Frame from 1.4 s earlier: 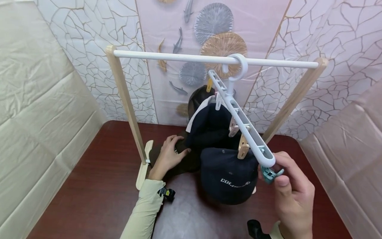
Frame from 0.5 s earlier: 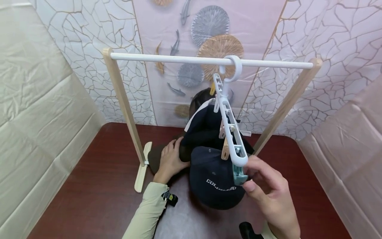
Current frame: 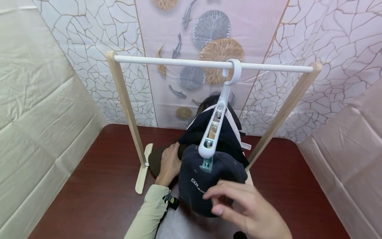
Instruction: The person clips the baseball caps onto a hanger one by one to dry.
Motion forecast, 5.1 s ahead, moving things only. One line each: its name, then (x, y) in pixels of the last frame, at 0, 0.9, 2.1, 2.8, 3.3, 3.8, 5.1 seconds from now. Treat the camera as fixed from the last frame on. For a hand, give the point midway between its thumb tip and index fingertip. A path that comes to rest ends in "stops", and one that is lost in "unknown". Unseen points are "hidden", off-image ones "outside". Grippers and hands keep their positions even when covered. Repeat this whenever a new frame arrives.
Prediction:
dark brown baseball cap: (161, 159) (163, 157) (166, 148) (173, 156) (174, 173) (179, 200) (209, 227)
white clip hanger with caps: (221, 110) (217, 105) (243, 112) stops
left hand: (188, 148) (178, 139) (168, 144) (180, 162) (168, 151) (176, 168) (211, 197)
right hand: (211, 202) (178, 172) (183, 160) (188, 160) (189, 166) (187, 181) (211, 207)

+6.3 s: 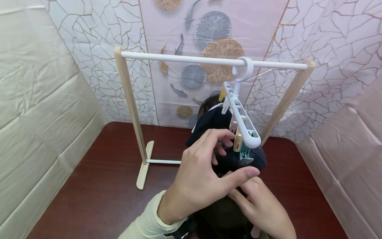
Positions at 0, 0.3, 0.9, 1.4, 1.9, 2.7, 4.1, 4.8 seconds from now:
dark brown baseball cap: (220, 218) (221, 220) (219, 205) (210, 197) (211, 198) (212, 192) (210, 191) (207, 194)
white clip hanger with caps: (238, 108) (238, 108) (233, 106) (228, 105) (232, 105) (232, 106) (233, 106) (230, 106)
left hand: (247, 154) (252, 152) (234, 153) (204, 143) (211, 149) (215, 148) (218, 154) (204, 153)
right hand: (225, 188) (227, 186) (223, 179) (218, 178) (217, 177) (214, 175) (215, 170) (226, 151)

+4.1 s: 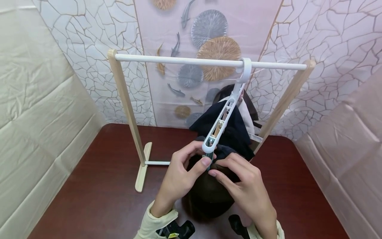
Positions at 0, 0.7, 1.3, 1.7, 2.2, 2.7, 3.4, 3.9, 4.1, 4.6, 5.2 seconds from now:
dark brown baseball cap: (209, 191) (207, 194) (178, 185) (157, 173) (152, 165) (155, 160) (151, 148) (148, 141) stops
white clip hanger with caps: (230, 105) (227, 106) (211, 101) (200, 99) (197, 98) (202, 97) (207, 99) stops
left hand: (216, 154) (202, 153) (160, 136) (143, 126) (137, 121) (148, 124) (149, 122) (148, 122) (141, 121) (133, 128) (140, 128)
right hand: (214, 170) (224, 151) (246, 138) (249, 130) (248, 131) (253, 136) (270, 143) (261, 141) (270, 138) (274, 135) (258, 133)

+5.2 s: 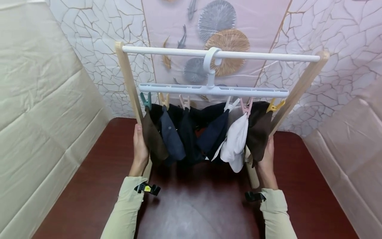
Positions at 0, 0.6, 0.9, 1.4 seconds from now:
dark brown baseball cap: (154, 137) (158, 123) (161, 121) (161, 120)
white clip hanger with caps: (212, 91) (212, 78) stops
wooden drying rack with white rails: (220, 54) (222, 43) stops
left hand: (147, 123) (153, 111) (157, 110) (156, 109)

